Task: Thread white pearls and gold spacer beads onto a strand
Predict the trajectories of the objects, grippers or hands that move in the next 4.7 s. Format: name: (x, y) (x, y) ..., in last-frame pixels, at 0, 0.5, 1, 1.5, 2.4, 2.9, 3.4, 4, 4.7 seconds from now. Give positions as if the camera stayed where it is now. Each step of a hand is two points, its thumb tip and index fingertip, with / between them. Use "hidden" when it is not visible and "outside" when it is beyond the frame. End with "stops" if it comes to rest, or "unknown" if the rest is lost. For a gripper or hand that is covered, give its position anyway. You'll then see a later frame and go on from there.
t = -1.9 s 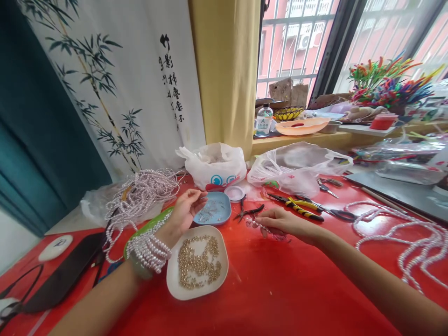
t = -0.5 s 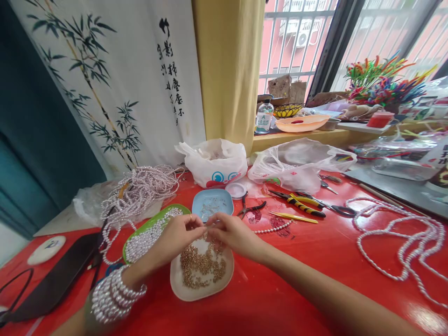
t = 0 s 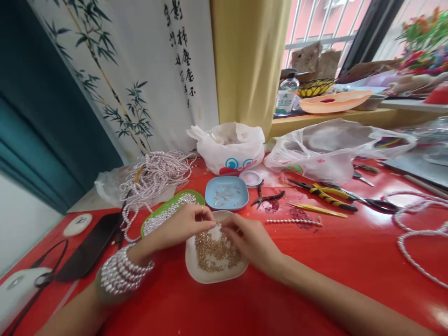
short strand of white pearls and gold spacer beads: (293, 221) (287, 214) (291, 214) (290, 214) (288, 215) (290, 216) (292, 217) (293, 219) (269, 229)
left hand: (214, 224)/(214, 228) (208, 226)/(218, 229) (220, 232)/(224, 234) (222, 223)/(223, 225) (221, 215)/(221, 214) (221, 216)/(221, 216) (223, 217)/(220, 212) (223, 214)/(220, 213) (213, 199)/(208, 201)
right hand: (226, 229)/(222, 232) (230, 213)/(229, 216) (230, 215)/(230, 219) (230, 216)/(230, 222) (228, 222)/(228, 228) (228, 222)/(228, 228) (226, 220)/(227, 226) (223, 220)/(224, 225) (232, 208)/(231, 213)

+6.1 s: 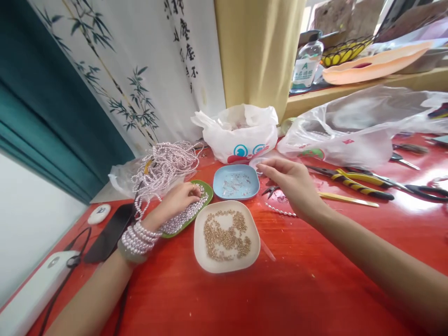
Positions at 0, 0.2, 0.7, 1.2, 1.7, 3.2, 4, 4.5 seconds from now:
short strand of white pearls and gold spacer beads: (281, 212) (280, 211) (303, 214) (295, 216) stops
left hand: (199, 197)/(200, 198) (200, 197)/(199, 199) (210, 190)/(212, 189) (223, 199)/(224, 196) (224, 201)/(226, 195) (226, 203)/(223, 195) (185, 192)/(189, 192) (208, 206)/(210, 208)
right hand: (257, 166)/(255, 169) (257, 166)/(255, 170) (236, 188)/(239, 196) (230, 212)/(235, 222) (232, 214)/(236, 223) (231, 213)/(235, 220) (234, 204)/(238, 214) (234, 199)/(236, 208)

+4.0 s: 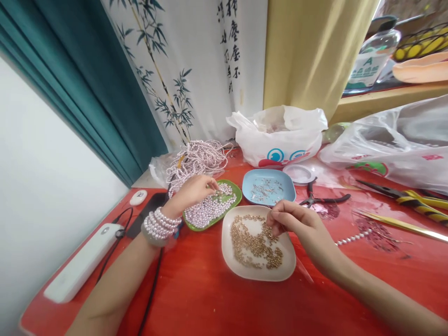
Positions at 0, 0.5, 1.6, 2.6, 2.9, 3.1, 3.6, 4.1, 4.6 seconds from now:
short strand of white pearls and gold spacer beads: (352, 239) (352, 239) (359, 240) (354, 239) (355, 240) (357, 242) stops
white pearl bead: hidden hidden hidden hidden hidden (238, 204) (256, 209) (257, 212) (260, 215)
left hand: (215, 191)/(219, 191) (238, 209)/(241, 212) (236, 195)/(238, 197) (216, 218)/(219, 216) (221, 210)/(224, 209) (239, 204)/(237, 202) (257, 213)/(256, 208) (258, 214)/(256, 210) (262, 216)/(261, 216)
right hand: (271, 212)/(275, 224) (272, 207)/(273, 217) (275, 202)/(275, 213) (268, 205)/(269, 213) (269, 206)/(269, 215) (266, 211)/(266, 221) (268, 227)/(272, 238) (268, 227)/(270, 236) (266, 223)/(266, 231)

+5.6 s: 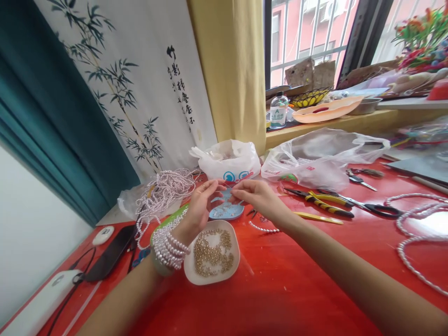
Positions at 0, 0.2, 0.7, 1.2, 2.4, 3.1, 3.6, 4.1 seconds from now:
short strand of white pearls and gold spacer beads: (263, 230) (270, 229) (264, 232) (250, 236) (268, 228) (262, 226) stops
left hand: (219, 182)/(222, 182) (215, 185)/(217, 199) (190, 209)/(192, 214) (178, 219)/(183, 217) (209, 217)/(209, 214) (207, 217)/(208, 214) (209, 220)/(209, 215) (211, 220)/(212, 220)
right hand: (232, 191)/(231, 197) (236, 186)/(234, 191) (230, 190)/(229, 193) (218, 204)/(221, 210) (217, 223)/(219, 231) (216, 227)/(216, 233) (217, 228)/(217, 234) (211, 221)/(213, 228)

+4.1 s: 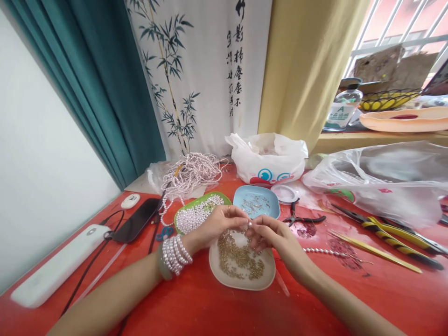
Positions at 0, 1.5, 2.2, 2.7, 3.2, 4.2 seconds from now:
short strand of white pearls and gold spacer beads: (326, 251) (318, 254) (284, 230) (304, 247) (322, 291) (331, 315)
left hand: (251, 222)/(249, 222) (325, 222)/(313, 218) (285, 211)/(280, 209) (266, 208)/(261, 204) (260, 230)/(262, 230) (236, 224)/(239, 222)
right hand: (252, 224)/(251, 232) (327, 178)/(327, 185) (283, 210)/(272, 207) (291, 212)/(285, 220) (295, 232)/(287, 235) (260, 238)/(258, 243)

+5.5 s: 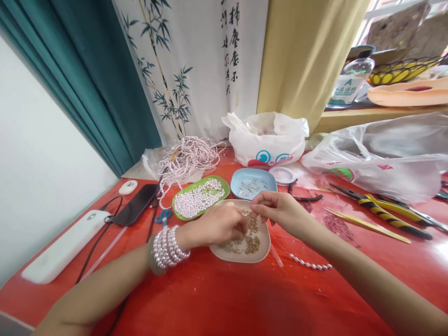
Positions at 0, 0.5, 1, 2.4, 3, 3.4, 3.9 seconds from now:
left hand: (243, 237)/(248, 236) (243, 214)/(244, 216) (243, 205)/(242, 207) (244, 207)/(243, 208) (244, 207)/(243, 208) (245, 207)/(242, 203) (245, 200)/(242, 201)
right hand: (252, 207)/(254, 213) (249, 210)/(251, 217) (250, 218)/(251, 224) (249, 220)/(250, 226) (247, 218)/(249, 224) (244, 215)/(247, 222) (246, 212)/(246, 214)

